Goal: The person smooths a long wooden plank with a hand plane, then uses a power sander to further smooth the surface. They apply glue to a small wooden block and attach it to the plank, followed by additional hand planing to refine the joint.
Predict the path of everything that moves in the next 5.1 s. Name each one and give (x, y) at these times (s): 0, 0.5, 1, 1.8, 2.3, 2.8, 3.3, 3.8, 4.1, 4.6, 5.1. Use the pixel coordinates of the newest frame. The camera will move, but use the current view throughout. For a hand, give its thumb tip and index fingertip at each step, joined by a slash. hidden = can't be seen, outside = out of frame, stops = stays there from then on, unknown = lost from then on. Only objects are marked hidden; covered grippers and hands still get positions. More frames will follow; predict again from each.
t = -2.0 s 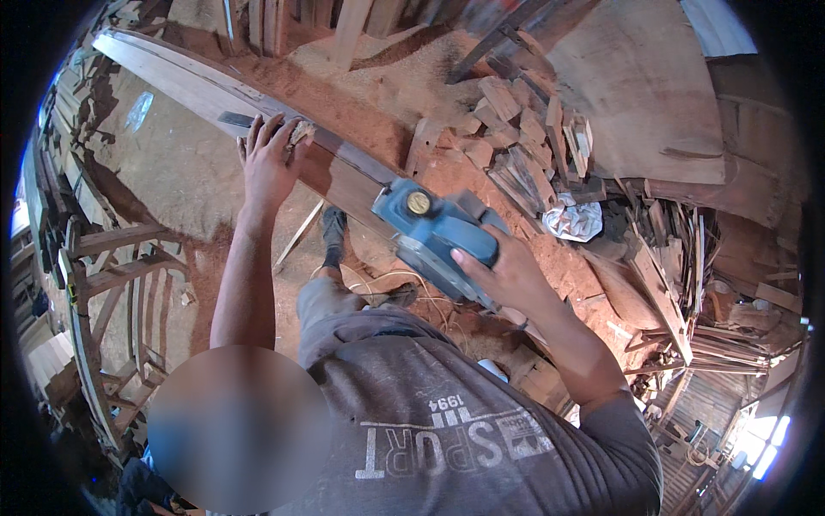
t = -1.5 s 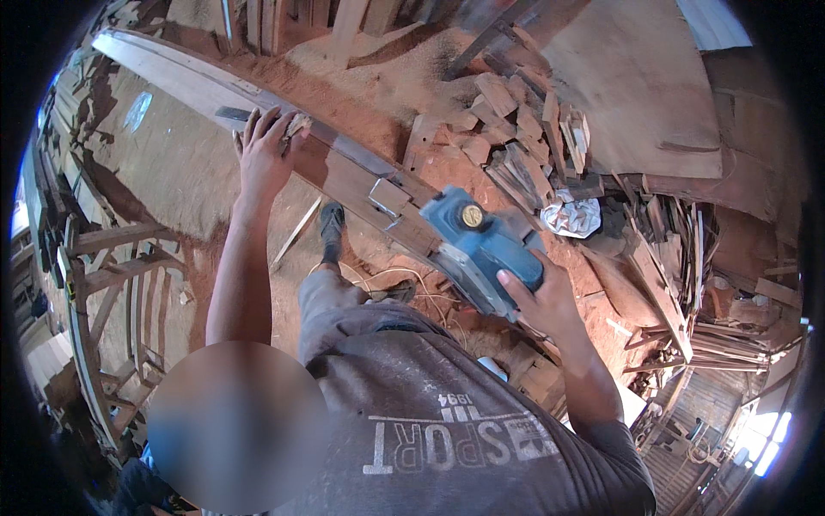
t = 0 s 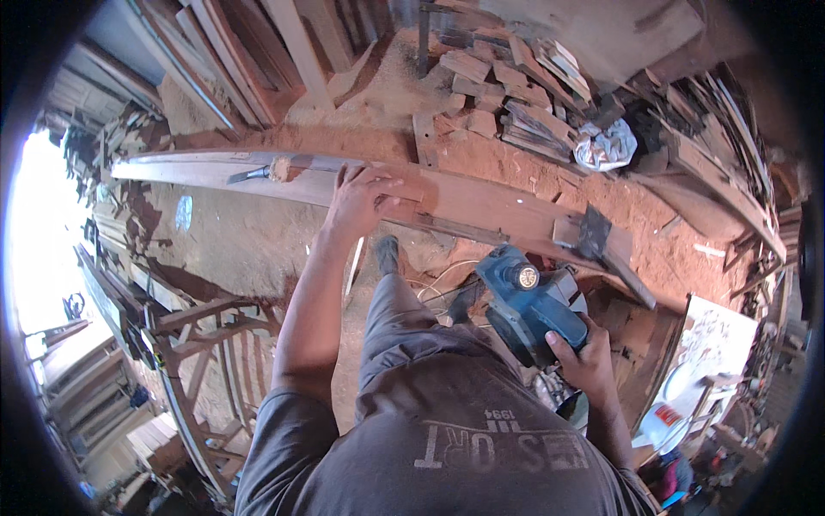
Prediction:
blue electric planer: (531, 307) (523, 371) (484, 383) (483, 377) (498, 307) (457, 211) (395, 195) (471, 209) (425, 200) (450, 204) (399, 197)
small narrow wooden block: (405, 195) (443, 224) (445, 223) (453, 227) (400, 206) (384, 187) (384, 187) (384, 187) (384, 187) (384, 187) hidden
left hand: (394, 203)/(398, 182) (432, 235)/(439, 222) (432, 228)/(436, 219) (446, 233)/(455, 213) (398, 203)/(403, 181) (320, 247)/(307, 238) (338, 291)/(331, 288) (338, 315)/(331, 315) (341, 323)/(335, 323) (333, 314)/(327, 314) (332, 308)/(327, 308)
right hand: (548, 337)/(559, 324) (532, 387)/(535, 384) (492, 396)/(494, 394) (488, 388)/(491, 388) (508, 341)/(526, 321) (470, 221)/(498, 199) (399, 201)/(425, 180) (484, 222)/(504, 201) (433, 206)/(461, 187) (467, 213)/(484, 197) (403, 204)/(429, 182)

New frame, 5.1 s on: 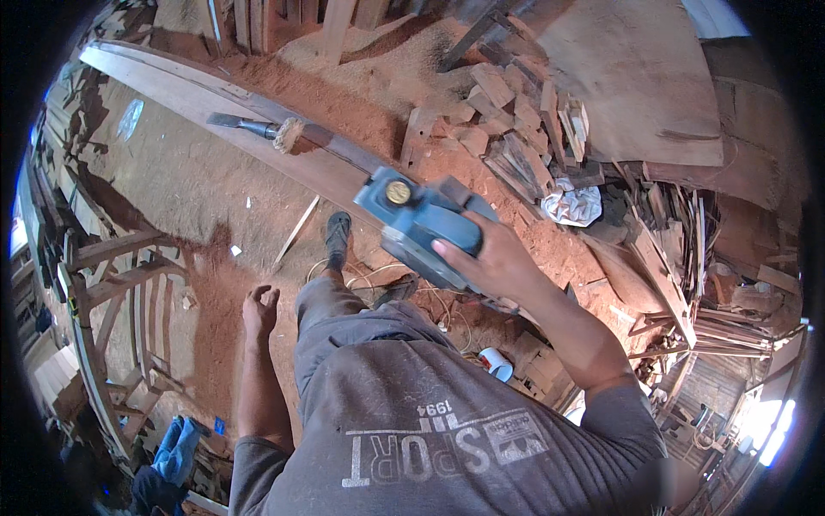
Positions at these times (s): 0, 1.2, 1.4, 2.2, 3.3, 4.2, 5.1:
blue electric planer: (425, 230) (482, 389) (454, 398) (425, 407) (476, 367) (470, 260) (467, 259)
small narrow wooden block: hidden (448, 259) (455, 264) (442, 249) (421, 254) (408, 209) (408, 209)
left hand: (275, 290)/(267, 287) (431, 259)/(443, 246) (437, 267)/(450, 261) (418, 250)/(430, 241) (434, 276)/(448, 264) (325, 224)/(318, 199) (275, 256)/(268, 246)
right hand: (437, 247)/(456, 222) (485, 409)/(486, 403) (460, 412)/(459, 407) (432, 419)/(430, 416) (479, 399)/(488, 383) (489, 287)/(505, 259) (484, 280)/(497, 258)

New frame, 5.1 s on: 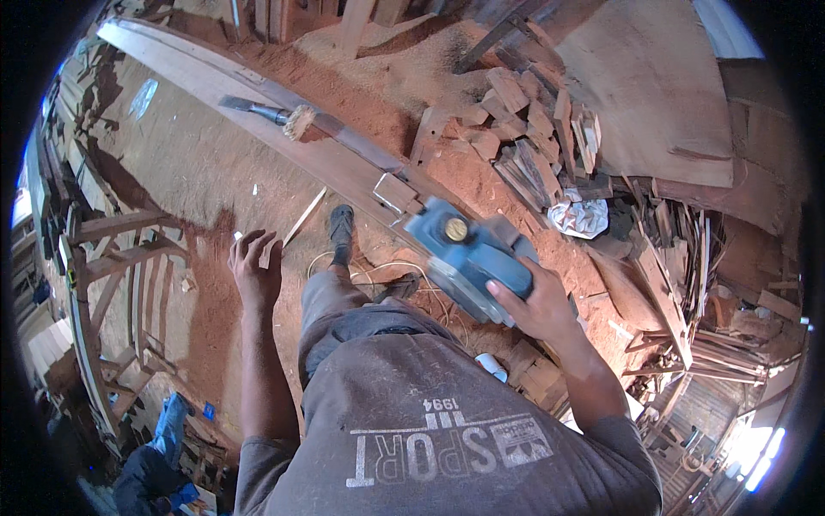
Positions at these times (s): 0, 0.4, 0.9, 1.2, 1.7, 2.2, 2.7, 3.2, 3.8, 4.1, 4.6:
blue electric planer: (470, 262) (417, 219) (473, 259) (429, 228) (472, 293) (489, 379) (458, 393) (430, 388) (423, 377) (429, 370) (444, 331)
small narrow wooden block: (415, 206) (415, 206) (415, 206) (415, 206) (415, 206) (406, 213) (441, 249) (442, 250) (436, 251) (426, 251) (412, 260)
left hand: (277, 245)/(271, 234) (278, 240)/(272, 231) (270, 253)/(263, 245) (270, 246)/(265, 237) (379, 213)/(388, 194) (417, 218)/(431, 205) (431, 261)/(452, 260) (419, 288)/(448, 265) (432, 293)/(456, 263) (425, 287)/(447, 261) (424, 286)/(434, 260)
right hand: (486, 284)/(501, 263) (426, 235)/(445, 218) (490, 285)/(507, 266) (447, 248)/(463, 226) (496, 335)/(510, 308) (503, 408)/(509, 397) (468, 411)/(466, 408) (432, 403)/(433, 400) (424, 393)/(428, 391) (430, 384)/(432, 382) (441, 335)/(450, 328)

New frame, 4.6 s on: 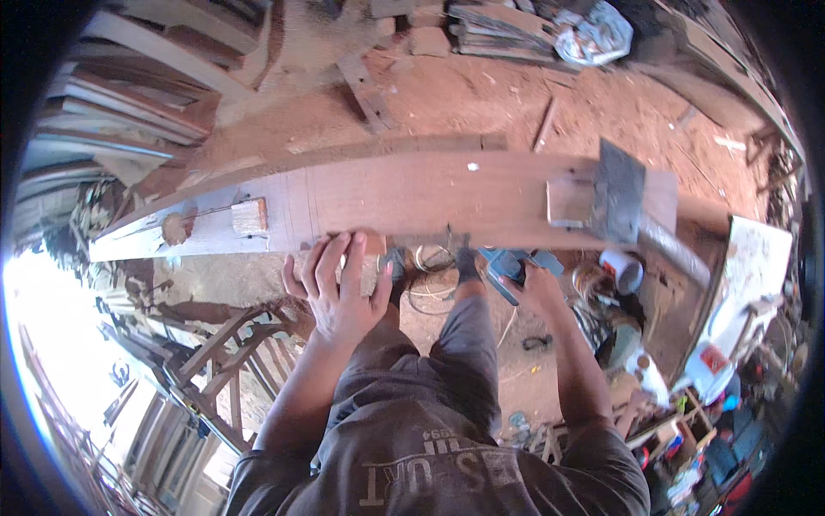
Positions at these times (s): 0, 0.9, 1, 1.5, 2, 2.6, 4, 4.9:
blue electric planer: (516, 268) (492, 158) stops
small narrow wooden block: (356, 244) (351, 267) (348, 245) (363, 208) (369, 227) (540, 315) (606, 300) (671, 360)
flat wooden glue stick: hidden hidden hidden hidden hidden (669, 391) (698, 388) (681, 429)
left hand: (386, 265)/(359, 235) (366, 276)/(363, 267) (368, 263)/(369, 251) (367, 232)/(378, 227) (376, 254)/(386, 230) (544, 342)/(554, 330) (622, 322)/(622, 303) (681, 387)/(691, 372)
right hand: (508, 280)/(519, 263) (510, 227)/(519, 217) (504, 231)/(513, 222) (525, 331)/(522, 328) (467, 364)/(462, 363) (677, 405)/(677, 398) (710, 371)/(707, 371) (669, 444)/(674, 424)

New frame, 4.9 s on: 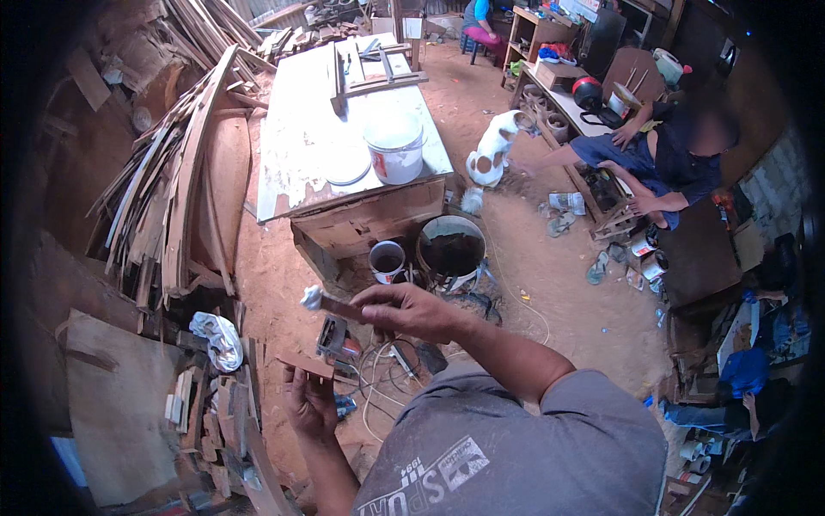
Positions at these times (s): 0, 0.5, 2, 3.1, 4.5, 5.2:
small narrow wooden block: (305, 364) (303, 392) (293, 424) (300, 417) (296, 419) (291, 421)
flat wooden glue stick: (346, 308) (340, 385) (323, 406) (307, 402) (331, 413) (317, 417)
left hand: (297, 372)/(291, 352) (293, 402)/(289, 379) (281, 432)/(276, 404) (283, 425)/(286, 401) (283, 429)/(279, 400) (281, 430)/(272, 406)
right hand: (366, 314)/(354, 311) (366, 388)/(348, 380) (345, 402)/(318, 405) (340, 397)/(308, 398) (363, 398)/(331, 416) (354, 408)/(316, 419)

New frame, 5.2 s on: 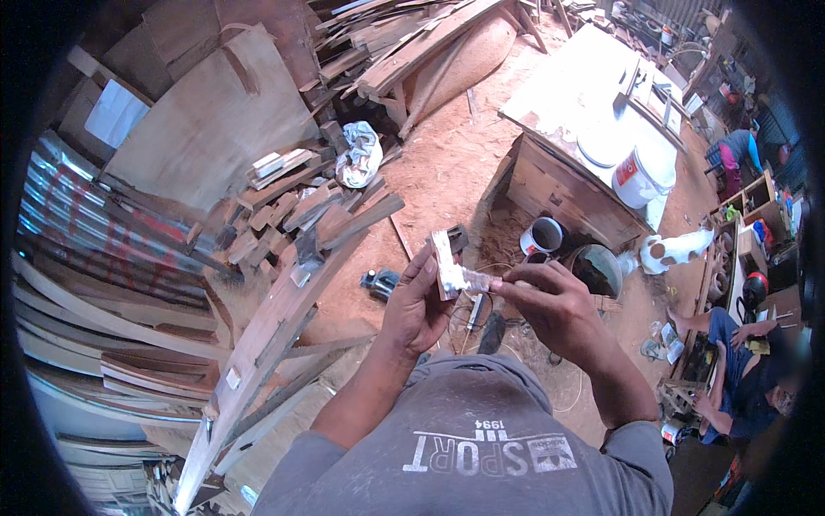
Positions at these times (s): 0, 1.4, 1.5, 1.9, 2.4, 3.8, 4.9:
small narrow wooden block: (443, 264) (410, 263) (407, 263) (385, 268) (386, 295) (369, 328) (393, 304)
flat wooden glue stick: (490, 284) (465, 252) (459, 257) (460, 262) (425, 296) (416, 305) (436, 334)
left hand: (429, 262)/(438, 238) (391, 262)/(402, 259) (390, 262)/(399, 259) (369, 271)/(371, 258) (380, 308)/(357, 285) (372, 342)/(355, 337) (399, 327)/(379, 316)
right hand: (521, 307)/(496, 284) (490, 269)/(470, 251) (491, 270)/(469, 252) (480, 281)/(467, 261) (445, 321)/(433, 300) (438, 331)/(424, 304) (466, 356)/(447, 329)

